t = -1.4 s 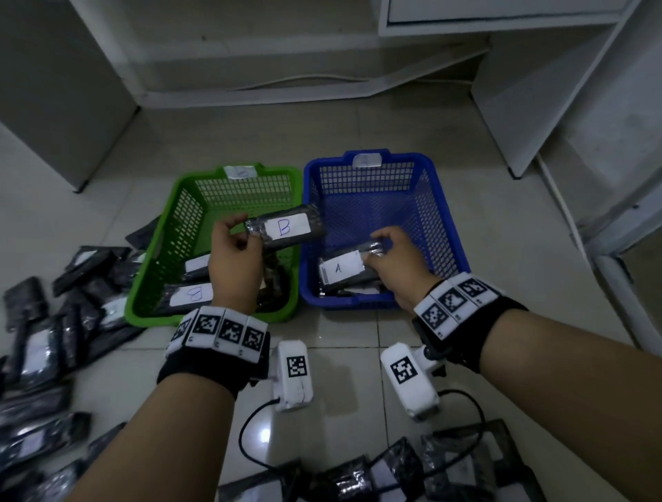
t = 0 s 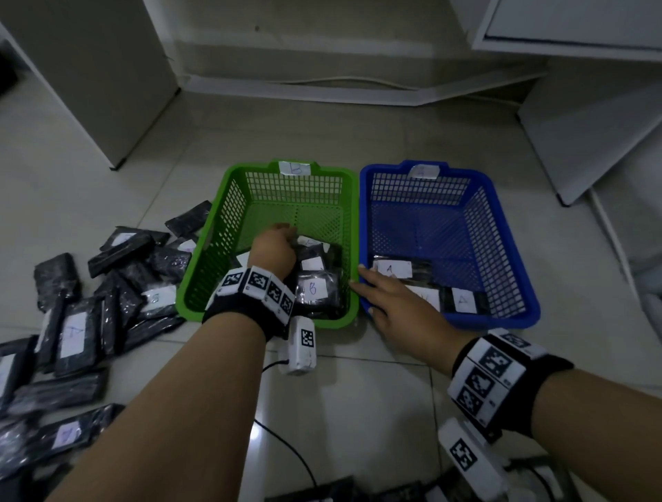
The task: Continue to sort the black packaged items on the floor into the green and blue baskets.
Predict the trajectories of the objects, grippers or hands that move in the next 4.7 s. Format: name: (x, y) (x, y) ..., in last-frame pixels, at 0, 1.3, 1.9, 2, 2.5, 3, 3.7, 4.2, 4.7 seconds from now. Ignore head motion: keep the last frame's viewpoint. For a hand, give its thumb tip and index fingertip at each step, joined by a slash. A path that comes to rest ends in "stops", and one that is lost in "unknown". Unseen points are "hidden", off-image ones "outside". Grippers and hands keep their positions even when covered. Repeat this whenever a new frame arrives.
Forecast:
shiny packet labelled B: hidden (499, 432) (410, 263) (379, 250) (295, 229) (268, 253) (263, 256) stops
black packet labelled A: hidden (528, 461) (468, 308) (452, 276) (395, 268) stops
black packet with white label: hidden (422, 485) (422, 485) (422, 485) (422, 485) (422, 485) (422, 485) (436, 479) (483, 424)
left hand: (286, 245)/(294, 230) (490, 426)/(488, 414) (385, 262)/(381, 252) (357, 252)/(353, 235) (270, 229)/(261, 220) (246, 258)/(247, 247) (458, 483)/(467, 439) (446, 461)/(434, 438) (462, 393)/(471, 390)
right hand: (370, 305)/(350, 278) (539, 471)/(532, 444) (486, 312)/(477, 287) (471, 282)/(465, 258) (420, 265)/(403, 264) (419, 272)/(401, 275) (534, 499)/(519, 472) outside outside/(524, 460)

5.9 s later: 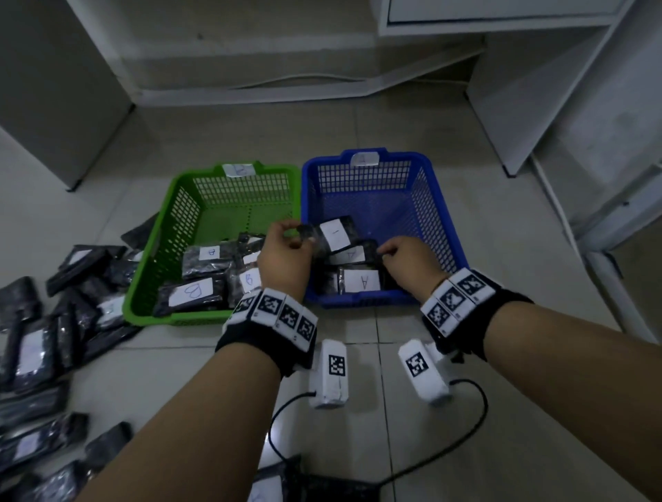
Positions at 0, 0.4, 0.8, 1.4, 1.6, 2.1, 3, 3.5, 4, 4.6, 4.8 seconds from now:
black packet with white label: (334, 235) (356, 238) stops
long black packet labelled B: hidden hidden hidden (247, 466) (238, 440) (189, 375) (182, 287) (245, 254) stops
long black packet labelled B: hidden hidden outside outside outside (256, 364) (191, 256) stops
small flat black packet: hidden hidden (341, 494) (341, 494) (341, 494) (341, 494) (341, 494) (341, 494) (341, 494) (315, 461) (297, 421)
left hand: (311, 239)/(303, 225) (322, 257)/(331, 243) (270, 354)/(286, 350) (243, 479)/(236, 454) (232, 441)/(231, 428) (171, 385)/(162, 362) (149, 281)/(128, 278) (215, 262)/(207, 249) (274, 419)/(283, 414) outside outside/(248, 497)
right hand: (387, 258)/(378, 257) (385, 287)/(387, 292) (352, 338)/(330, 315) outside/(271, 476) outside/(281, 489) (275, 336)/(270, 332) (243, 234)/(230, 230) (295, 284)/(289, 281) (331, 425)/(316, 418) (321, 477)/(318, 456) (301, 442)/(302, 424)

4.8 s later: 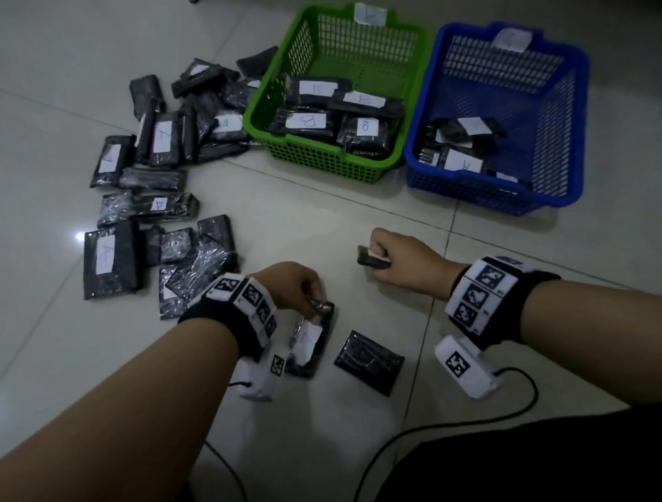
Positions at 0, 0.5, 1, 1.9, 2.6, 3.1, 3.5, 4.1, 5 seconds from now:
glossy black packet labelled A: (309, 338) (390, 212) (457, 143) hidden hidden (464, 158) stops
small flat black packet: (372, 258) (428, 184) (515, 146) (392, 73) hidden hidden hidden hidden hidden
squarish black packet: (368, 362) (368, 362) (368, 362) (368, 362) (368, 362) (368, 362) (344, 346) (155, 241) (188, 75)
crinkled black packet labelled A: (200, 269) (200, 269) (200, 269) (200, 269) (200, 269) (200, 269) (200, 269) (204, 276) (258, 136)
left hand: (316, 318)/(317, 296) (371, 193)/(372, 186) (425, 137)/(425, 116) (340, 146)/(320, 112) (344, 152)/(328, 128) (385, 312)/(385, 295) (339, 357)/(342, 326) (178, 261)/(156, 257) (197, 95)/(176, 76)
right hand: (371, 273)/(380, 257) (426, 185)/(439, 163) (531, 140)/(538, 129) (414, 70)/(410, 60) (410, 87)/(391, 84) (434, 233)/(410, 217) (397, 247)/(370, 236) (236, 268)/(197, 247) (274, 141)/(275, 132)

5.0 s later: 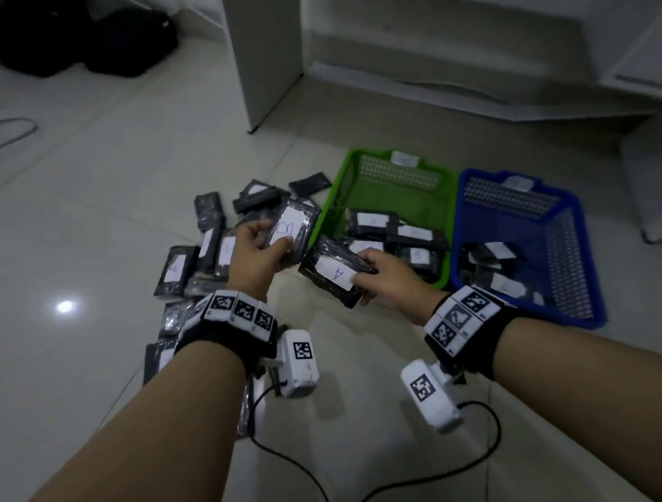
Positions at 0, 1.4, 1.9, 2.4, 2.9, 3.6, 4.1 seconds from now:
squarish black packet: (292, 229) (413, 229) (414, 219) hidden hidden hidden hidden
crinkled black packet labelled A: (337, 271) (491, 216) (480, 221) (467, 226) stops
narrow black packet with small A label: hidden hidden hidden hidden (223, 317) (212, 255) (290, 215)
flat black packet labelled B: (282, 347) (282, 347) (282, 347) (282, 347) (279, 361) (265, 250) (366, 168)
left hand: (291, 240)/(276, 225) (398, 223)/(402, 223) (398, 201)/(409, 202) (247, 256)/(256, 250) (220, 336)/(222, 305) (230, 264)/(219, 247) (300, 230)/(285, 213)
right hand: (354, 277)/(351, 266) (513, 219)/(502, 205) (475, 217)/(465, 205) (313, 254)/(301, 217) (279, 360)/(252, 341) (284, 252)/(278, 242) (380, 173)/(376, 172)

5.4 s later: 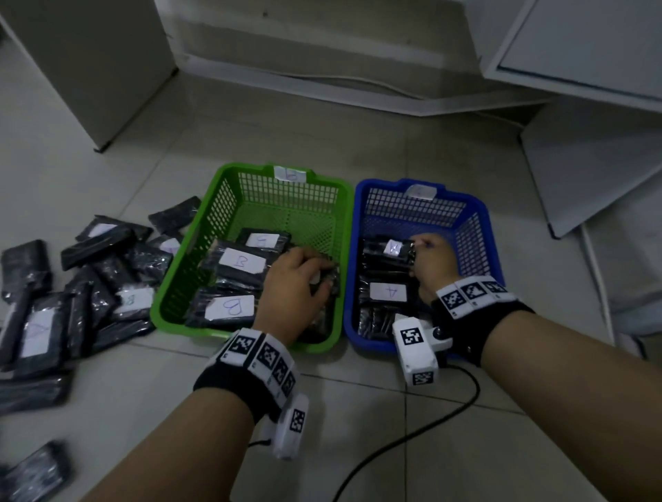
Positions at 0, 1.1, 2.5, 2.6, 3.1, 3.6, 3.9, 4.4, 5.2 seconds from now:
narrow black packet with small A label: (389, 249) (329, 277) hidden hidden hidden hidden hidden hidden hidden
large black packet labelled A: outside outside outside outside (98, 296) (271, 237) (400, 236) (385, 273) hidden
small shiny packet labelled B: outside outside (31, 361) (45, 348) (240, 218) (282, 231) (304, 238) stops
left hand: (329, 282)/(329, 268) outside outside outside (87, 290)/(94, 275) (255, 234)/(253, 221) (358, 251)/(343, 223) (338, 283)/(346, 269) outside/(4, 466)
right hand: (416, 246)/(404, 242) (99, 398)/(62, 353) (33, 347)/(23, 355) (49, 332)/(34, 339) (234, 220)/(240, 211) (325, 218)/(317, 231) (416, 238)/(412, 248) (394, 271)/(397, 259) (82, 416)/(48, 374)

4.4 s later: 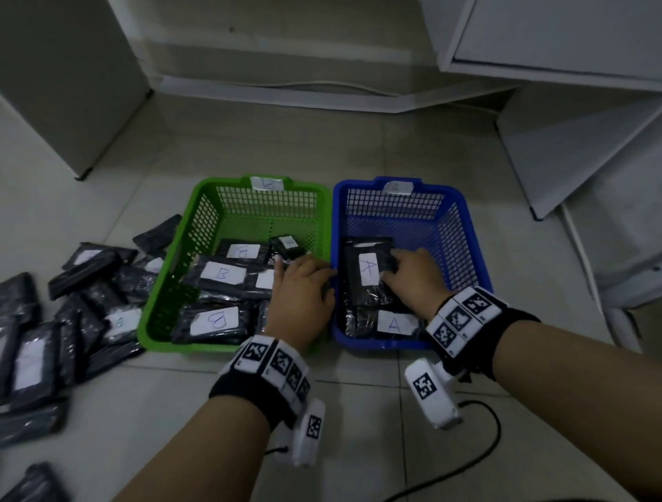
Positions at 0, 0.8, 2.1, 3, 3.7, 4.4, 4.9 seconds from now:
wide black packet labelled A: hidden outside outside (262, 239) (409, 279) (431, 282) (368, 271)
narrow shiny black packet: (31, 422) (31, 422) (121, 302) hidden (248, 250) stops
left hand: (324, 286)/(332, 271) outside/(12, 494) outside (250, 257)/(238, 237) (391, 263)/(388, 252) (418, 265)/(426, 252) (335, 268)/(353, 264)
right hand: (380, 269)/(383, 257) (82, 438)/(46, 400) (101, 304)/(87, 295) (345, 223)/(329, 227) (460, 263)/(448, 263) (477, 281)/(463, 278) (385, 296)/(386, 267)

